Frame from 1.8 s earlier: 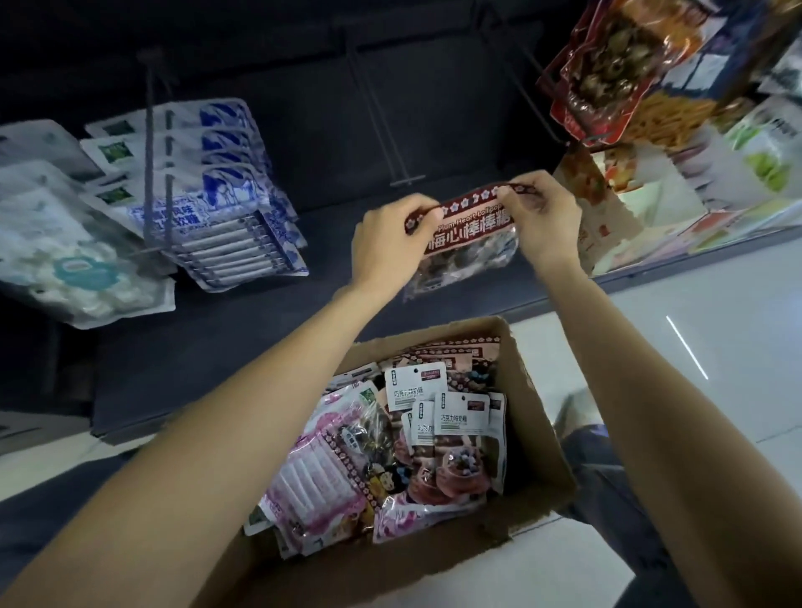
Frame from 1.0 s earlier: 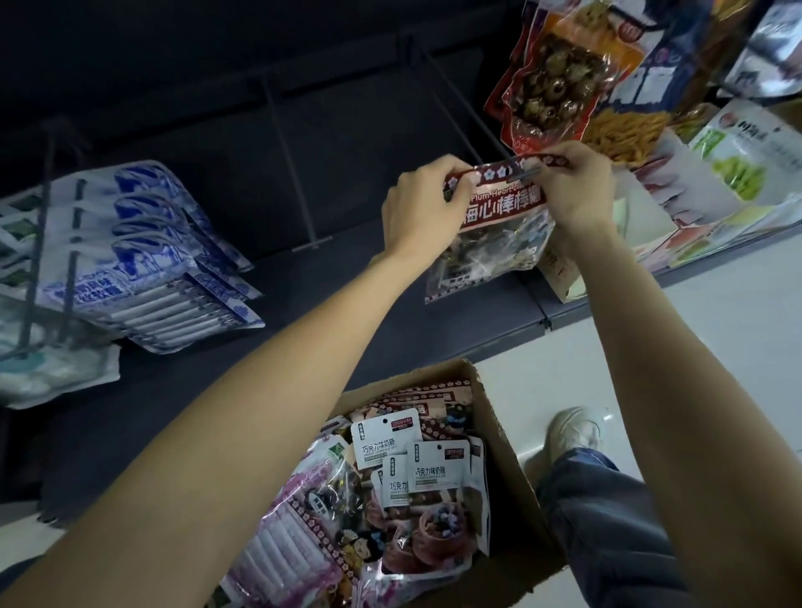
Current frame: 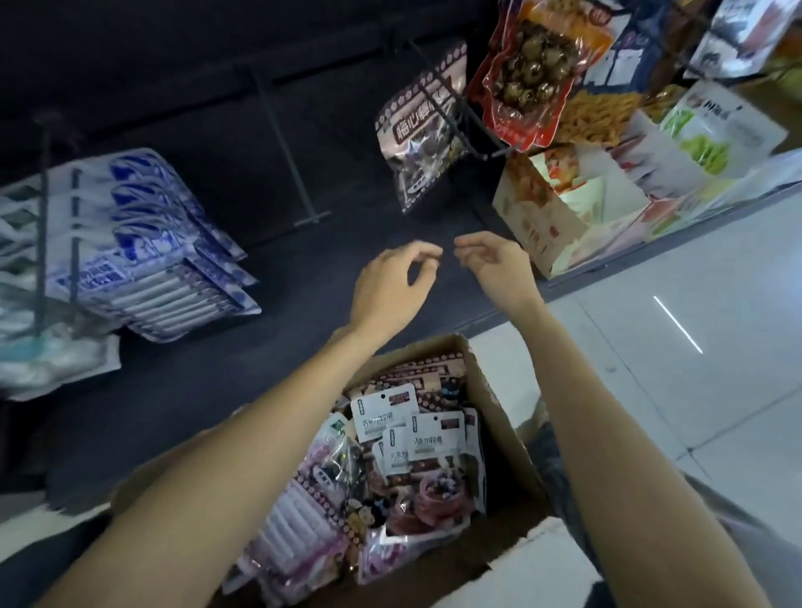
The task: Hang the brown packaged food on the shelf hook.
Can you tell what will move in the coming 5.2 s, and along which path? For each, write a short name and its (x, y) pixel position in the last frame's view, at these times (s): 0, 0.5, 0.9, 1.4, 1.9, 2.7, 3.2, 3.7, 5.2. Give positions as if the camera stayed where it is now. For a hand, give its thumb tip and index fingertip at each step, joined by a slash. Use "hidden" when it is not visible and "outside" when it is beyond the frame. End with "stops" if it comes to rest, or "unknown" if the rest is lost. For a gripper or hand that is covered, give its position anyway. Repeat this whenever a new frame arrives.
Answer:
brown plum lollipop bag: (343, 484) (343, 484) (343, 484) (343, 484) (343, 484) (369, 469) (320, 467) (362, 349) (487, 203)
brown plum lollipop bag: hidden hidden hidden hidden (390, 405) (391, 402) (345, 412) (485, 325) (540, 273)
pink and white yogurt candy bag: (291, 533) (291, 533) (237, 528) (358, 475) stops
bunch of white chocolate milk candy pouches: (429, 458) (429, 458) (416, 453) (410, 441) (411, 468) (436, 445) stops
left hand: (431, 259)/(441, 249) (271, 500)/(271, 474) (325, 506)/(324, 477) (397, 453)/(364, 417) (383, 463)/(373, 485) (369, 445)/(358, 421) (292, 454)/(291, 441) (317, 328)/(322, 325) (429, 176)/(426, 170)
right hand: (469, 256)/(455, 246) (385, 482)/(380, 447) (419, 468)/(388, 415) (432, 438)/(422, 401) (421, 431)/(419, 418) (415, 412)/(414, 377) (365, 401)/(367, 394) (514, 306)/(510, 261) (539, 196)/(535, 136)

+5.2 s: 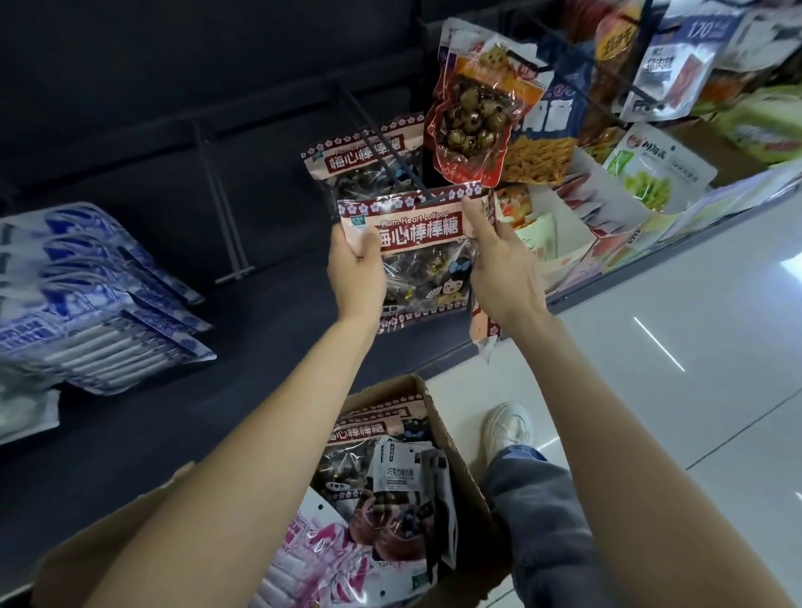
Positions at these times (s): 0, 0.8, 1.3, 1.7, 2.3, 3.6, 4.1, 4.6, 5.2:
brown plum lollipop bag: (420, 257) (392, 236) (363, 181) stops
brown plum lollipop bag: (485, 321) (465, 257) (493, 275) (440, 304) (423, 245) (400, 202) stops
pink and white yogurt candy bag: (294, 558) (294, 558) (294, 558) (294, 558) (294, 558) (294, 558) (246, 572) (160, 542) (178, 373)
left hand: (368, 229)/(367, 223) (357, 222)/(358, 225) (419, 304)/(387, 263) (419, 256)/(415, 257) (394, 206)/(390, 207) (182, 559)/(180, 523) (224, 575)/(206, 513) (78, 563)/(77, 556) (110, 387)/(124, 375)
right hand: (479, 246)/(469, 190) (450, 178)/(436, 164) (477, 244)/(499, 242) (453, 259)/(456, 254) (447, 199)/(434, 193) (316, 538)/(318, 514) (286, 531)/(292, 522) (216, 534)/(225, 519) (242, 324)/(238, 327)

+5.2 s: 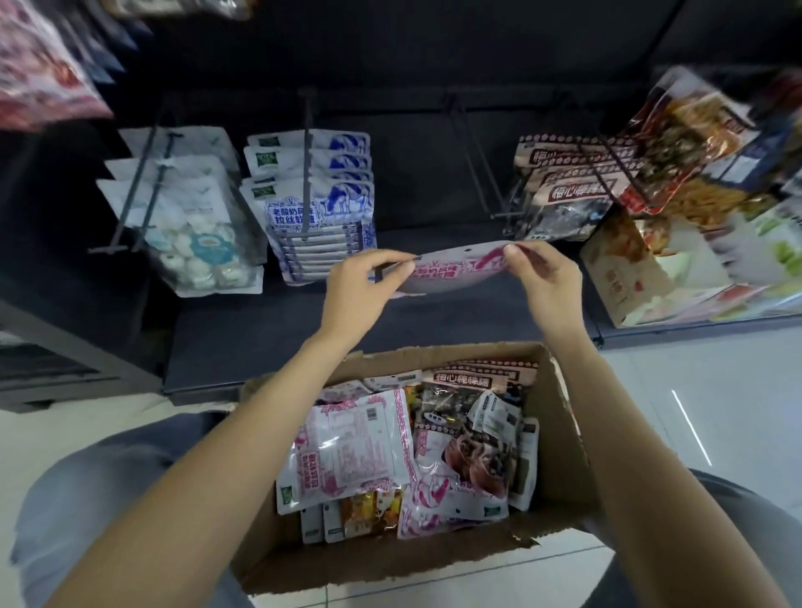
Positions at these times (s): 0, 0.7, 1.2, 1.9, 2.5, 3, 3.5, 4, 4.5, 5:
pink and white yogurt candy bag: (454, 268) (476, 264) (465, 217) (464, 231) stops
pink and white yogurt candy bag: (347, 449) (347, 449) (347, 449) (347, 449) (346, 449) (329, 453) (377, 445) (437, 333) (493, 260) (477, 261)
left hand: (410, 263)/(414, 259) (433, 218)/(430, 248) (423, 192)/(421, 206) (318, 381)/(323, 360) (297, 417)/(298, 397) (297, 406)/(310, 430) (363, 456)/(341, 399) (391, 326)/(368, 293) (454, 253)/(444, 253) (448, 222)/(449, 224)
right hand: (506, 249)/(502, 250) (518, 208)/(520, 230) (511, 202)/(528, 190) (408, 410)/(398, 405) (387, 439)/(410, 421) (363, 468)/(356, 465) (424, 453)/(419, 422) (476, 323)/(495, 306) (521, 257)/(536, 248) (525, 219)/(526, 230)

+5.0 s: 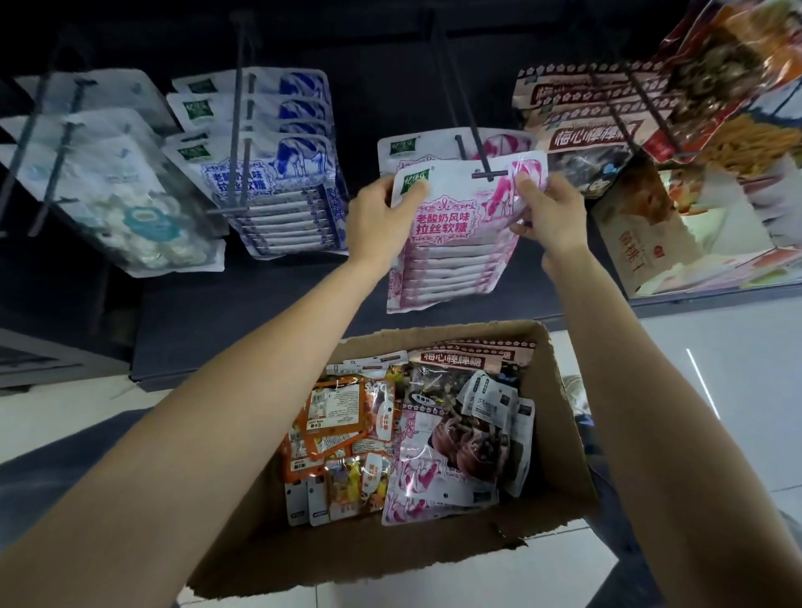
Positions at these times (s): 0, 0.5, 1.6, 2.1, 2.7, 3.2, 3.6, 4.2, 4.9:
pink and white yogurt candy bag: (457, 233) (449, 179) (424, 162) stops
orange-edged stone candy bag: (335, 407) (335, 407) (335, 407) (331, 409) (325, 421) (312, 418) (269, 388) outside outside
left hand: (423, 184)/(425, 186) (403, 132)/(387, 136) (208, 406)/(197, 376) (201, 407)/(202, 373) (197, 405)/(202, 373) (266, 390)/(259, 355) (239, 359)/(229, 359) unknown
right hand: (521, 176)/(522, 189) (507, 139)/(517, 170) (351, 438)/(338, 400) (356, 442)/(320, 396) (347, 427)/(326, 410) (339, 415)/(326, 411) (305, 357)/(319, 328) unknown

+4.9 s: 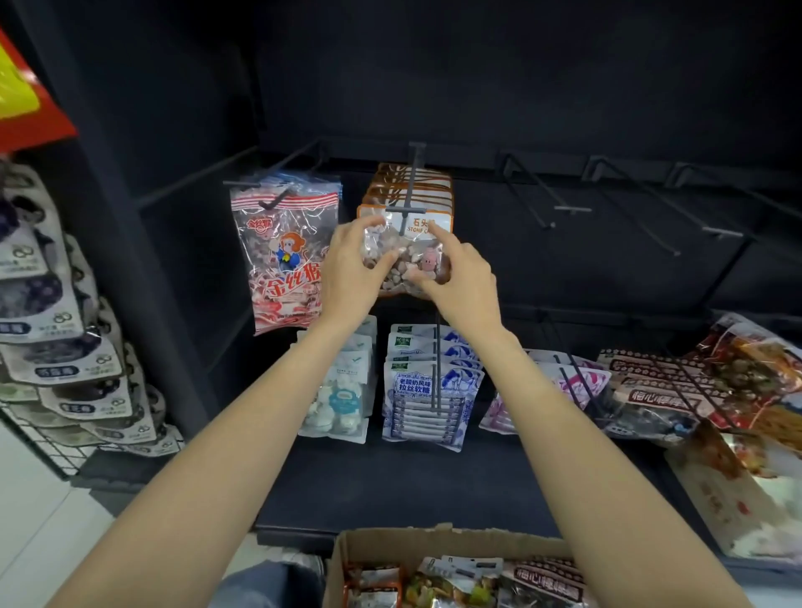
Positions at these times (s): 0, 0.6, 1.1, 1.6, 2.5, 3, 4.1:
pink and white yogurt candy bag: outside outside outside outside outside outside (591, 522)
left hand: (397, 249)/(381, 218) (398, 331)/(393, 298) (383, 533)/(387, 505) (375, 558)/(383, 525) (373, 556)/(383, 525) (402, 571)/(400, 538) (533, 460)/(527, 451)
right hand: (412, 265)/(432, 221) (442, 360)/(443, 329) outside outside outside outside (634, 496)/(616, 496)

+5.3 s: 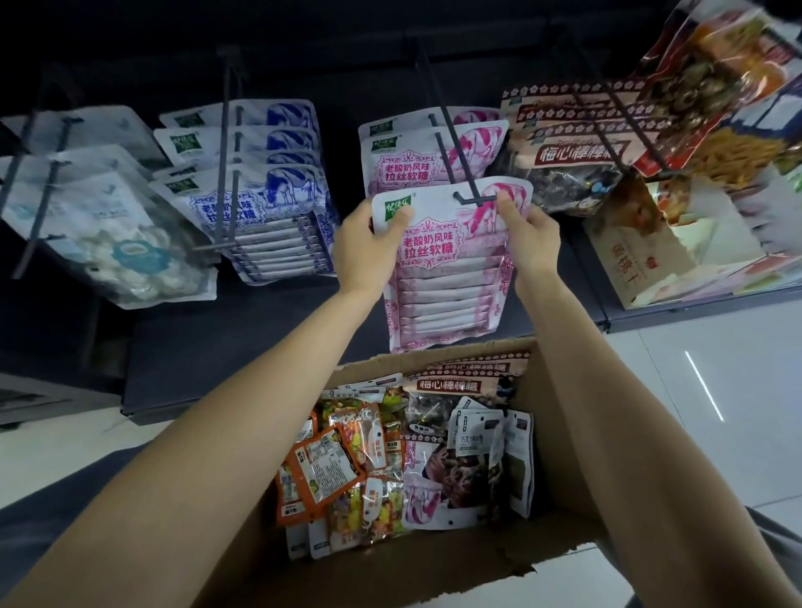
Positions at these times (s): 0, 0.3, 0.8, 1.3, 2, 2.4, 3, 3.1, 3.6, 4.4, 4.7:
pink and white yogurt candy bag: (449, 263) (430, 199) (418, 224) stops
bunch of white chocolate milk candy pouches: (482, 449) (482, 449) (482, 449) (485, 440) (457, 452) (382, 486) (365, 504) (356, 489) (78, 415) (41, 454) outside
left hand: (405, 206)/(399, 205) (389, 144)/(374, 153) (397, 316)/(401, 291) (381, 397)/(381, 346) (370, 401)/(372, 359) (366, 503)/(326, 411) (312, 490)/(323, 465) (289, 479)/(303, 448) outside (62, 422)/(19, 364) outside
right hand: (500, 191)/(498, 230) (493, 147)/(506, 158) (485, 334)/(487, 320) (481, 452)/(532, 431) (475, 450)/(477, 448) (413, 466)/(406, 439) (418, 440)/(416, 407) (418, 433)/(422, 401) (234, 300)/(278, 215) (42, 425)/outside outside

